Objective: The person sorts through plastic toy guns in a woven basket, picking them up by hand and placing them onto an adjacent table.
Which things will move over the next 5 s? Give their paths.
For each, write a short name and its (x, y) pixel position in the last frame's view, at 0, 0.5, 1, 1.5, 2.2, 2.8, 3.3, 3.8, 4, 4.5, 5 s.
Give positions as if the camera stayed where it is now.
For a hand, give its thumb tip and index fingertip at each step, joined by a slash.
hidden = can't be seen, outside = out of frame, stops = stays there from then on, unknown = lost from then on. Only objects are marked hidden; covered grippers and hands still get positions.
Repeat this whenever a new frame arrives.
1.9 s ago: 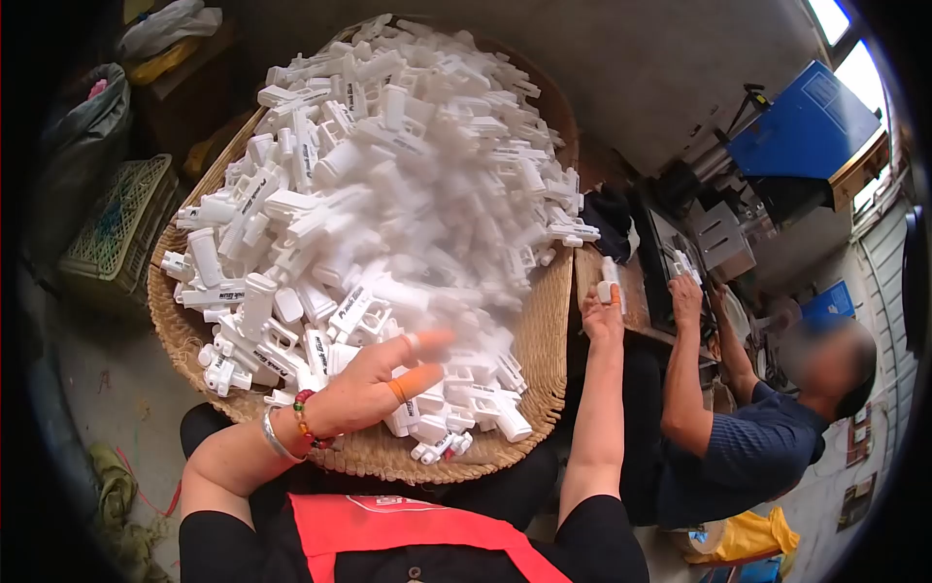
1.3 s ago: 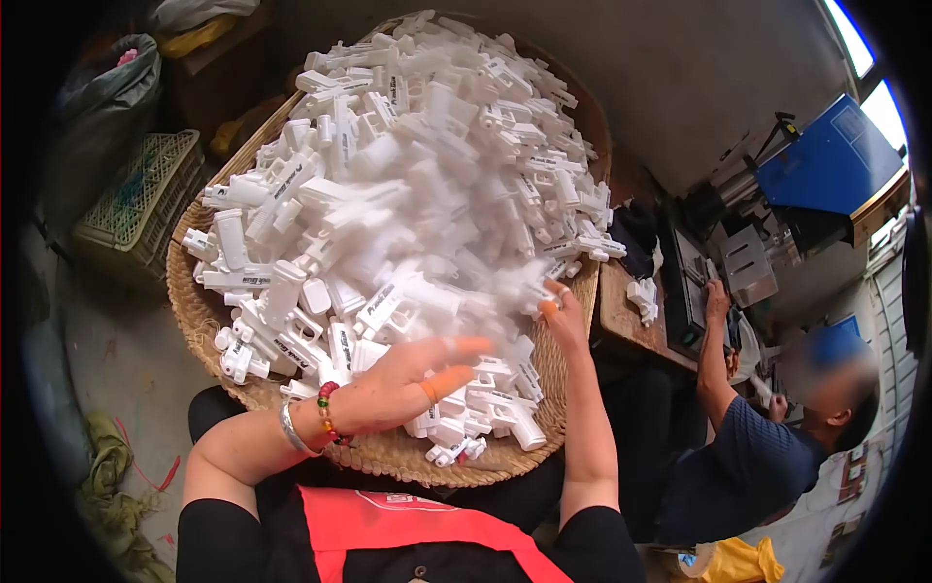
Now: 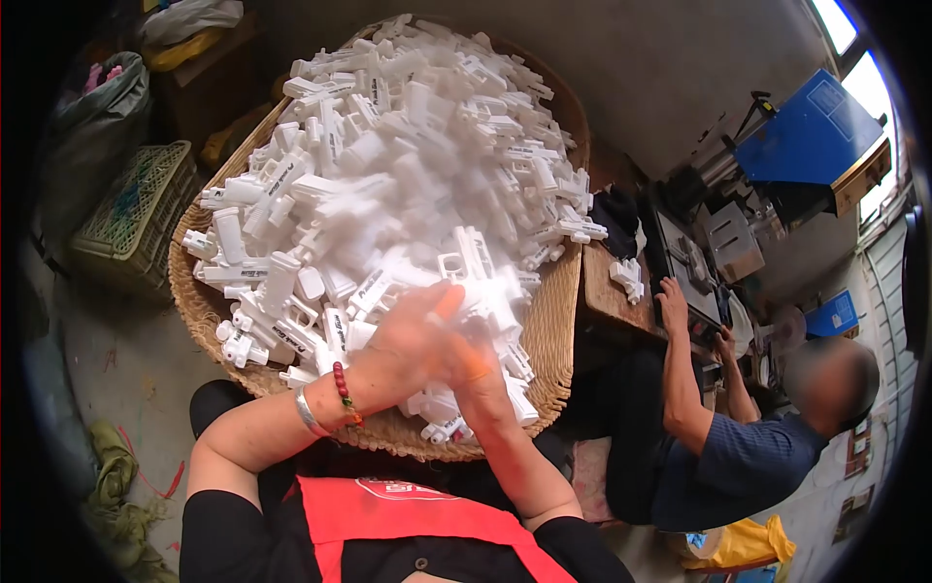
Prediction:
white plastic toy gun: (481, 291) (547, 283) (607, 292) (635, 278) (635, 278) (635, 278) (635, 278) (635, 278) (635, 278) hidden hidden
white plastic toy gun: (578, 226) (578, 226) (578, 226) (578, 226) (594, 222) (482, 281) (546, 282) (635, 273) stops
white plastic toy gun: hidden hidden hidden hidden hidden hidden hidden hidden (522, 280) (512, 264) (483, 287)
left hand: (444, 346)/(456, 295) (458, 357)/(475, 320) (455, 363)/(477, 328) (457, 362)/(474, 329) (453, 363)/(471, 326) (458, 338)/(463, 317) (448, 322)/(457, 300) (454, 340)/(466, 314) (454, 344)/(467, 319) (450, 338)/(461, 307) (454, 333)/(461, 295)
right hand: (457, 335)/(456, 311) (534, 314)/(526, 306) (612, 300)/(602, 294) (557, 274)/(562, 265) (599, 236)/(601, 232) (569, 300)/(556, 283) (546, 313)/(525, 306) (600, 278)/(602, 274) (533, 286)/(546, 266) (537, 279)/(537, 264) (523, 306)/(530, 271)

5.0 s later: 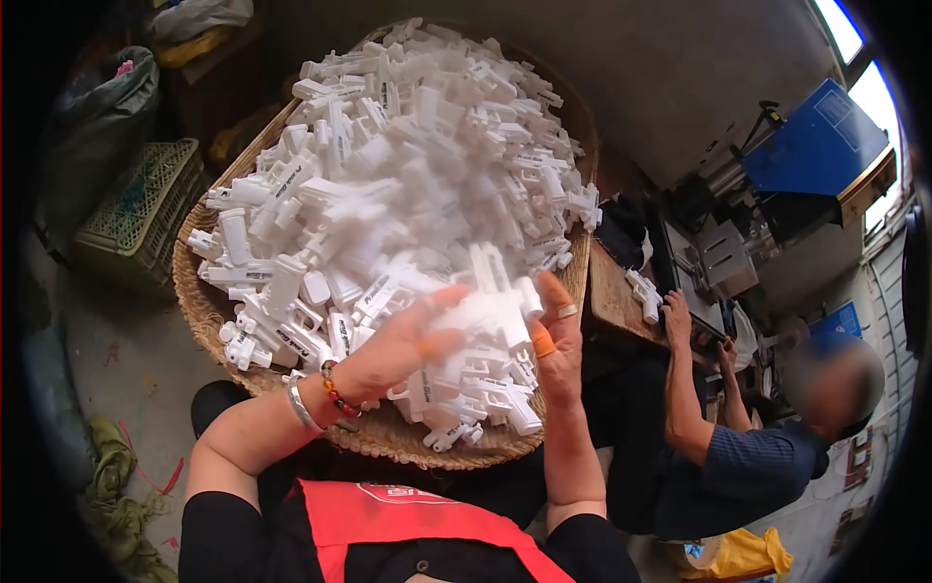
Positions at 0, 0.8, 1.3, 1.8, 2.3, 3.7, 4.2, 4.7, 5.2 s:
white plastic toy gun: (495, 303) (608, 294) (635, 288) (635, 288) (635, 288) (635, 288) (635, 288) hidden hidden
white plastic toy gun: hidden hidden (517, 293) (535, 290) (483, 345) (606, 301) (633, 284) stops
white plastic toy gun: hidden hidden hidden hidden (551, 254) (551, 254) (544, 254) (536, 270) (533, 383)
left hand: (461, 342)/(468, 304) (461, 356)/(474, 321) (471, 368)/(485, 332) (462, 362)/(475, 320) (456, 325)/(466, 298) (458, 346)/(478, 322) (459, 349)/(478, 322) (459, 348)/(473, 316) (466, 337)/(484, 323)
right hand: (530, 317)/(539, 282) (606, 300)/(599, 304) (535, 304)/(541, 308) (566, 296)/(565, 306) (551, 360)/(544, 366) (604, 313)/(593, 314) (549, 267)/(536, 271) (560, 301)/(542, 306) (585, 371)/(558, 348)

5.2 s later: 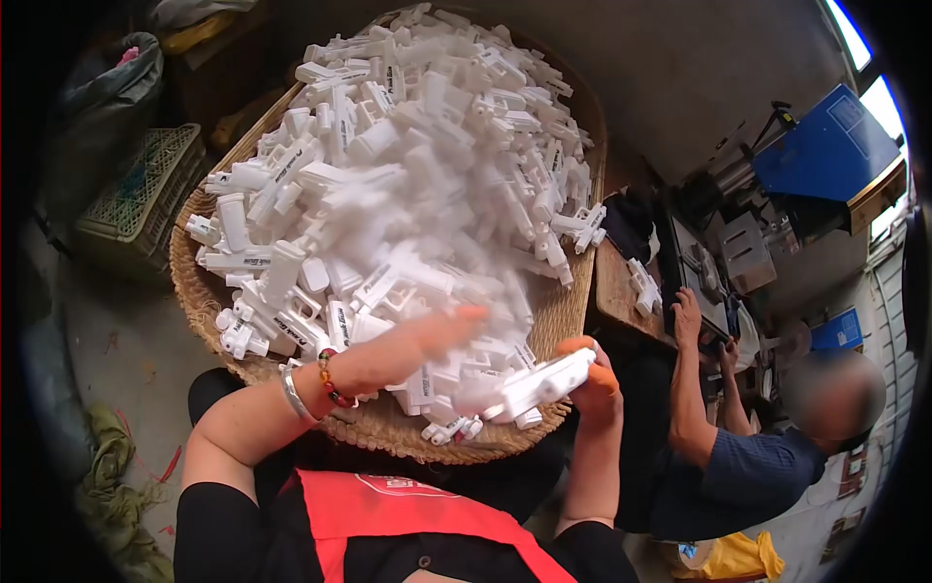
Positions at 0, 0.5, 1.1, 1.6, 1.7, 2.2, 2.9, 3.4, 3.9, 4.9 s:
white plastic toy gun: (539, 386) (511, 279) (622, 294) (645, 277) (645, 277) (645, 277) (645, 277) (645, 277) (645, 277) hidden
white plastic toy gun: (548, 248) (548, 248) (548, 248) (540, 228) (547, 228) (537, 264) (526, 284) (618, 289) (639, 269) (639, 269)
white plastic toy gun: hidden hidden hidden hidden hidden hidden hidden hidden (534, 225) (487, 320)
left hand: (468, 330)/(487, 316) (451, 324)/(453, 274) (469, 390)/(490, 354) (470, 382)/(489, 347) (467, 373)/(486, 337) (476, 350)/(489, 335) (470, 346)/(482, 323) (469, 374)/(482, 343) (471, 373)/(491, 343) (457, 328)/(457, 299)
right hand: (590, 368)/(562, 343) (484, 343)/(467, 317) (622, 297)/(613, 293) (538, 263)/(555, 237) (551, 258)/(565, 242) (532, 332)/(563, 298) (475, 361)/(459, 345) (618, 302)/(603, 309) (525, 250)/(546, 233) (538, 357)/(532, 343)

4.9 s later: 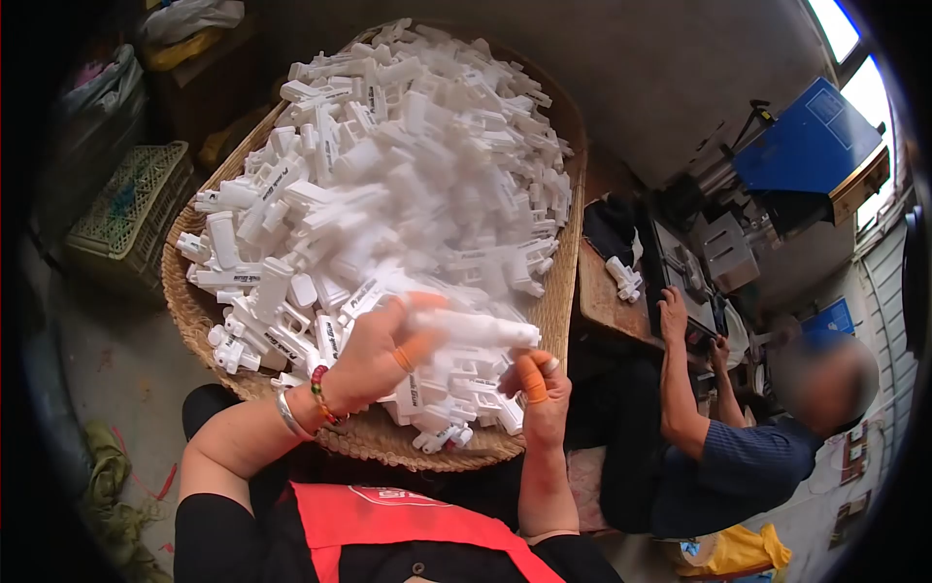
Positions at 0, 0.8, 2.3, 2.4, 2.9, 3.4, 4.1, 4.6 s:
white plastic toy gun: (469, 328) (554, 310) (622, 283) (622, 283) (622, 283) (622, 283) hidden hidden
white plastic toy gun: hidden hidden (466, 281) (467, 286) (478, 309) (590, 281) (623, 298) (623, 298)
white plastic toy gun: hidden hidden hidden hidden hidden hidden (469, 286) (460, 309)
left hand: (440, 337)/(440, 310) (433, 320)/(445, 304) (426, 312)/(416, 255) (413, 299)/(414, 265) (416, 304)/(421, 286) (415, 299)/(427, 279) (423, 312)/(437, 292) (427, 315)/(437, 298)
right hand: (521, 363)/(516, 350) (569, 347)/(546, 349) (537, 333)/(488, 326) (540, 334)/(485, 333) (544, 325)/(531, 326) (592, 302)/(570, 313) (485, 301)/(495, 276) (479, 375)/(486, 344)

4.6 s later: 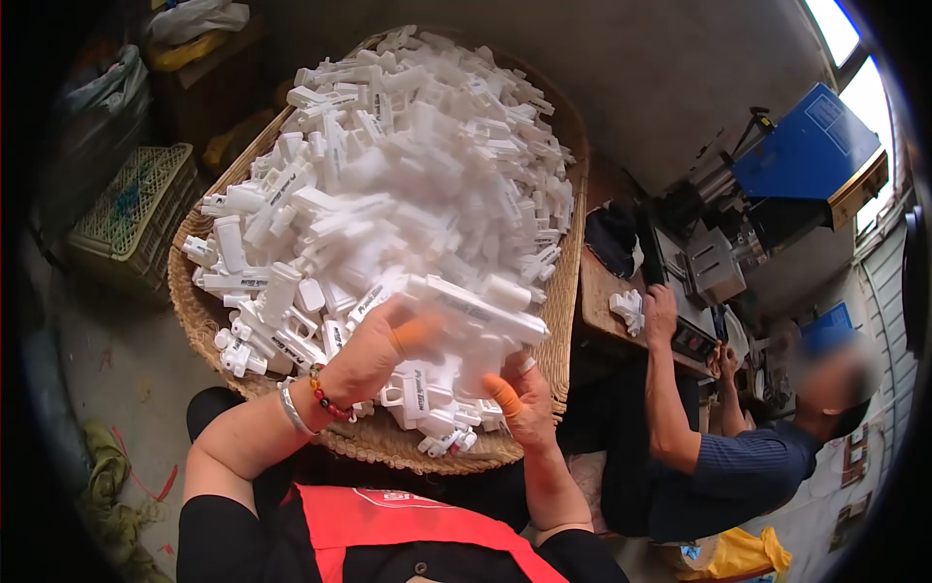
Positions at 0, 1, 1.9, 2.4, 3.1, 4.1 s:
white plastic toy gun: (473, 316) (574, 286) (629, 289) (629, 289) (629, 289) hidden
white plastic toy gun: hidden hidden (479, 288) (453, 291) (455, 280) (600, 284)
left hand: (437, 321)/(446, 304) (432, 316)/(444, 299) (439, 324)/(418, 268) (425, 317)/(427, 285) (445, 338)/(445, 298) (450, 343)/(465, 326)
right hand: (486, 379)/(492, 350) (588, 306)/(569, 307) (509, 306)/(507, 283) (517, 330)/(503, 317) (508, 331)/(497, 323) (514, 332)/(524, 307)

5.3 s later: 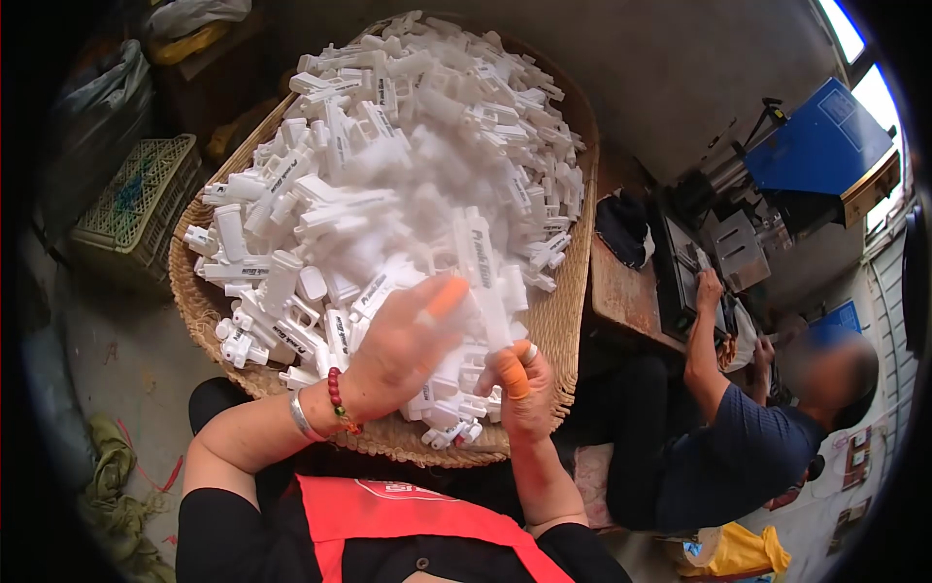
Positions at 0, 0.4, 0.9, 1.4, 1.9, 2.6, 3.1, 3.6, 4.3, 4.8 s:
white plastic toy gun: (481, 280) (529, 287) (612, 271) (612, 271) (612, 271) hidden hidden hidden hidden hidden
white plastic toy gun: hidden hidden hidden (526, 271) (489, 308) (590, 279) (640, 283) (640, 283) hidden hidden
white plastic toy gun: hidden hidden hidden hidden hidden hidden hidden (547, 268) (654, 329) (667, 275)
left hand: (451, 341)/(462, 298) (466, 369)/(480, 317) (467, 364)/(483, 328) (458, 360)/(472, 324) (448, 337)/(461, 287) (448, 328)/(456, 303) (463, 354)/(475, 326) (452, 333)/(458, 301) (526, 384)/(536, 353) (491, 368)/(507, 345)
right hand: (499, 355)/(488, 359) (534, 320)/(511, 315) (540, 276)/(536, 271) (549, 272)/(541, 268) (491, 408)/(480, 370) (593, 289)/(582, 294) (506, 257)/(523, 234) (564, 298)/(578, 271) (625, 346)/(610, 346) (549, 272)/(559, 277)

